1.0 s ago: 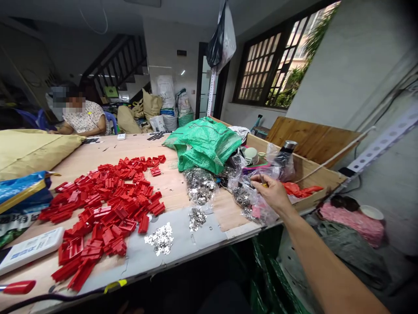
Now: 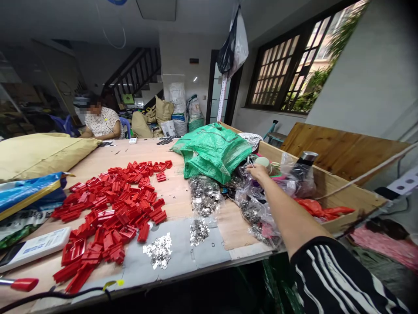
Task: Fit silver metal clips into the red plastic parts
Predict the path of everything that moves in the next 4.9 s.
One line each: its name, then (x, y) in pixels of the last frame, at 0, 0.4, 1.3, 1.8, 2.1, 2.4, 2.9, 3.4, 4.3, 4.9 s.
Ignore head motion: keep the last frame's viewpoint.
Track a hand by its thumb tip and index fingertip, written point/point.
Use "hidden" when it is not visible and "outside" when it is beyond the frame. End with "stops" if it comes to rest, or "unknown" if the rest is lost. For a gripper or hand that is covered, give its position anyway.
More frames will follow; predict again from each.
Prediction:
small yellow-handled screwdriver: (250, 163) hidden hidden hidden (126, 280) (151, 278) (203, 239) (204, 242) hidden hidden
red plastic housing: hidden hidden (111, 252) (113, 257) (117, 280) (120, 304) outside outside stops

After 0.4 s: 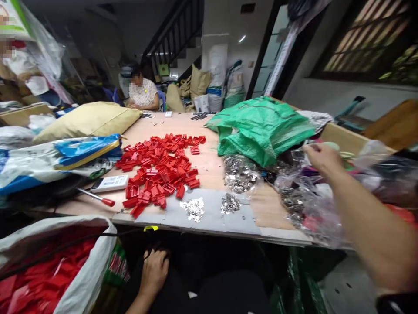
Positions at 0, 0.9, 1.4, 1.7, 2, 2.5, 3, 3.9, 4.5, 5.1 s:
small yellow-handled screwdriver: hidden hidden hidden (173, 221) (192, 226) (236, 212) (238, 215) hidden hidden (249, 216)
red plastic housing: hidden (160, 200) (161, 203) (166, 220) (168, 235) (175, 250) (178, 252) (179, 254) (178, 253) (181, 248)
left hand: (163, 257)/(168, 255) (167, 256)/(171, 252) (156, 231)/(155, 220) (164, 227)/(165, 215) (175, 240)/(173, 228) (173, 247)/(173, 233) (177, 249)/(174, 236) (178, 254)/(176, 240) (179, 252)/(176, 239) (183, 251)/(178, 235)

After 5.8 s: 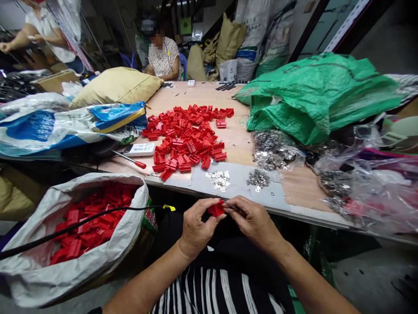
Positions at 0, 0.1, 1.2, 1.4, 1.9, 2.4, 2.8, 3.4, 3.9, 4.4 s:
small yellow-handled screwdriver: (231, 208) (231, 208) (236, 204) (236, 205) (235, 206) (236, 207) (235, 209) (235, 210) (238, 213) (236, 215)
red plastic housing: (216, 208) (217, 209) (215, 209) (215, 209) (216, 212) (216, 212) (215, 212) (217, 215) (220, 217) (220, 221)
left hand: (223, 215)/(221, 201) (223, 215)/(222, 202) (221, 215)/(216, 202) (221, 214)/(216, 202) (219, 217)/(219, 206) (220, 217)/(220, 206) (221, 218)/(219, 206) (225, 222)/(221, 209) (227, 224)/(223, 212) (227, 228)/(222, 215)
right hand: (227, 207)/(222, 209) (227, 207)/(222, 210) (224, 204)/(227, 208) (225, 206)/(227, 211) (224, 208)/(226, 214) (227, 210)/(229, 216) (224, 210)/(227, 216) (223, 213)/(230, 214) (225, 217)/(234, 217) (228, 221)/(230, 218)

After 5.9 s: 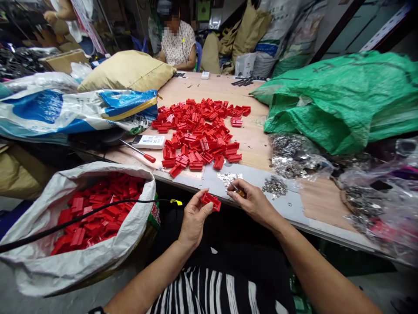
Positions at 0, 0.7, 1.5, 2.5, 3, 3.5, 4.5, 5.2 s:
small yellow-handled screwdriver: (238, 190) (239, 211) (229, 197) (220, 196) (223, 195) (222, 194) (236, 201) hidden
red plastic housing: (210, 201) (219, 206) (213, 187) (214, 188) (214, 187) (213, 188) (211, 192) (221, 213)
silver metal clip: (229, 190) (224, 208) hidden hidden hidden hidden hidden hidden
left hand: (213, 203)/(207, 190) (221, 207)/(219, 191) (218, 194)/(220, 180) (220, 194)/(222, 183) (220, 196)/(220, 185) (219, 195)/(220, 184) (220, 197)/(215, 185) (214, 201)/(221, 202)
right hand: (230, 191)/(229, 192) (228, 215)/(225, 213) (229, 198)/(223, 195) (224, 198)/(220, 198) (227, 197)/(223, 197) (227, 196)/(223, 197) (238, 204)/(231, 198) (235, 221)/(224, 206)

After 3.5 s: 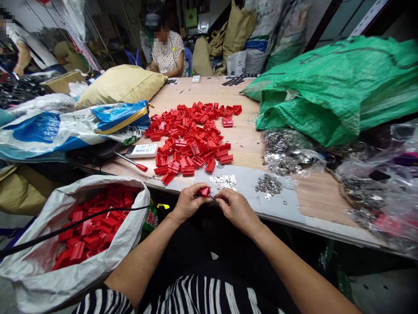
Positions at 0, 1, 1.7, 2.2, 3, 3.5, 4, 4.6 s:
small yellow-handled screwdriver: (214, 198) (226, 204) hidden hidden hidden (123, 208) (173, 208) (221, 208)
red plastic housing: (204, 192) (201, 197) (207, 218) (206, 224) (198, 227) hidden hidden hidden
red plastic housing: (168, 178) (168, 178) (168, 178) (168, 178) (168, 178) (168, 178) (168, 178) (208, 216)
left hand: (211, 199)/(211, 188) (209, 202)/(205, 190) (200, 207)/(207, 207) (200, 210)/(206, 213) (191, 217)/(191, 221) (169, 221)/(178, 220) (175, 217)/(180, 214) (208, 216)/(202, 204)
right hand: (219, 199)/(215, 200) (227, 207)/(221, 201) (219, 226)/(210, 211) (218, 229)/(207, 216) (201, 233)/(205, 222) (122, 213)/(116, 200) (173, 174)/(167, 174) (213, 209)/(213, 212)

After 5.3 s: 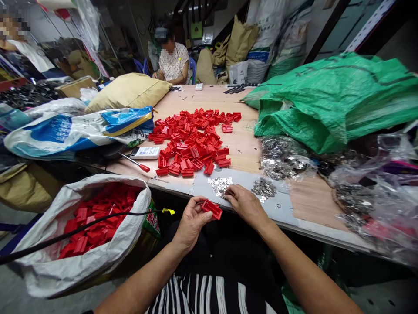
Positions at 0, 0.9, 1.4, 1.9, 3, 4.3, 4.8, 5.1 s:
small yellow-handled screwdriver: hidden (235, 201) (239, 199) (238, 208) (269, 201) (238, 212) (244, 212) (239, 213)
red plastic housing: (212, 208) (217, 205) (217, 205) (221, 210) (220, 209) (221, 211) (222, 213) (224, 219)
silver metal clip: hidden hidden hidden hidden (261, 199) (229, 209) hidden hidden
left hand: (212, 212)/(205, 201) (224, 209)/(218, 199) (223, 210)/(219, 199) (226, 215)/(227, 203) (224, 215)/(220, 203) (225, 217)/(224, 204) (226, 219)/(225, 206) (228, 224)/(231, 212)
right hand: (227, 195)/(226, 195) (225, 199)/(225, 198) (232, 199)/(229, 198) (229, 207)/(230, 211) (264, 201)/(265, 202) (231, 212)/(226, 214) (231, 211)/(235, 212) (227, 216)/(234, 217)

